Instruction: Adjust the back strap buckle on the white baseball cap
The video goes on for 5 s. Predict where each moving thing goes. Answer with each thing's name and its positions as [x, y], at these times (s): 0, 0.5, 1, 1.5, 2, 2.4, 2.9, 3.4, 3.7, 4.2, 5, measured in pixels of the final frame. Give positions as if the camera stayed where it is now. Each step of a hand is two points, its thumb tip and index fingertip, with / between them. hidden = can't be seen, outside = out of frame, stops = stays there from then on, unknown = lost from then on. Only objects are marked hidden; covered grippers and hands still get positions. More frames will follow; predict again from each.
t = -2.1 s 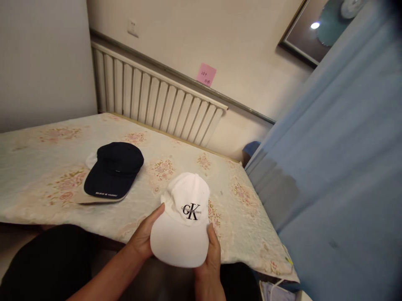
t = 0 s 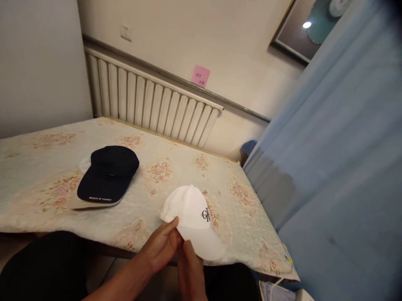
white baseball cap: [191, 219] [194, 218] [193, 221] [196, 218] [183, 219] [186, 219] [187, 218] [178, 208] [170, 193] [160, 179] [154, 181]
left hand: [181, 217]/[187, 208] [178, 214]/[183, 205] [183, 220]/[189, 212] [173, 213]/[177, 204] [180, 222]/[180, 205] [179, 227]/[181, 208] [177, 218]/[180, 206] [170, 210]/[174, 198] [163, 194]/[168, 185] [154, 186]/[159, 179] [150, 189]/[154, 184]
right hand: [189, 238]/[198, 219] [196, 232]/[210, 220] [195, 230]/[200, 218] [201, 228]/[205, 213] [198, 225]/[191, 214] [202, 225]/[195, 216] [201, 226]/[195, 215] [191, 215]/[188, 206] [179, 196]/[178, 190] [165, 184]/[168, 177] [149, 193]/[157, 183]

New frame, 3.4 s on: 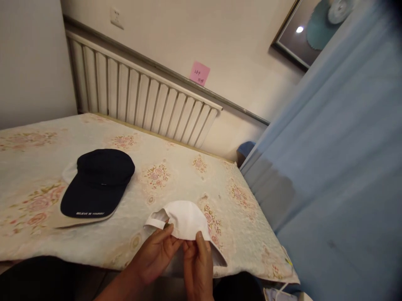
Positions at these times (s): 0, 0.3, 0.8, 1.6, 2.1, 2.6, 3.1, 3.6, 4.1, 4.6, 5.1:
white baseball cap: [185, 222] [173, 204] [161, 187] [155, 190] [157, 192] [161, 190] [167, 190] [161, 192] [161, 198] [161, 198] [161, 203]
left hand: [175, 225]/[179, 211] [165, 205]/[170, 194] [154, 196]/[159, 186] [150, 199]/[154, 194] [150, 202]/[154, 197] [146, 197]/[150, 192] [143, 194]/[150, 192] [140, 192]/[142, 189] [141, 192]/[152, 187] [139, 192]/[151, 187] [139, 189]/[154, 187]
right hand: [200, 231]/[195, 219] [185, 209]/[183, 201] [167, 194]/[170, 186] [151, 207]/[158, 193] [157, 202]/[162, 193] [167, 198]/[174, 189] [175, 194]/[182, 186] [182, 193]/[177, 189] [184, 202]/[177, 199] stops

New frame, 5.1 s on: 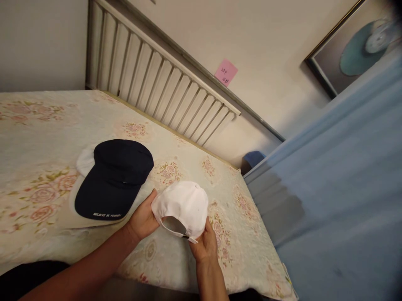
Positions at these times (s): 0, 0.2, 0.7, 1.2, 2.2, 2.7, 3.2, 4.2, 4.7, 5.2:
white baseball cap: [182, 208] [183, 211] [184, 209] [184, 201] [182, 216] [182, 217] [183, 228] [179, 252] [177, 261] [204, 208]
left hand: [163, 191]/[176, 190] [168, 196]/[178, 194] [166, 196]/[176, 192] [162, 194]/[170, 187] [168, 197]/[177, 196] [167, 198]/[176, 197] [168, 203]/[178, 195] [169, 222]/[185, 209] [173, 228]/[190, 219] [170, 209]/[179, 212]
right hand: [204, 213]/[196, 208] [203, 213]/[196, 208] [198, 216]/[196, 212] [203, 224]/[198, 213] [199, 227]/[194, 227] [207, 230]/[201, 225] [214, 226]/[206, 221] [218, 228]/[216, 217] [226, 227]/[220, 221] [224, 223]/[222, 217]

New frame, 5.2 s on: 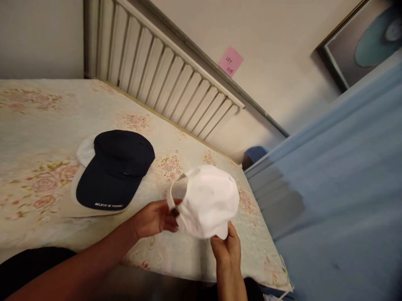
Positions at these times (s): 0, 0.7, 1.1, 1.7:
white baseball cap: [205, 201] [183, 192] [180, 195] [180, 197]
left hand: [171, 201]/[180, 204] [172, 197]/[182, 191] [168, 191]/[177, 187] [165, 185]/[180, 188]
right hand: [225, 216]/[222, 210] [189, 229]/[195, 215] stops

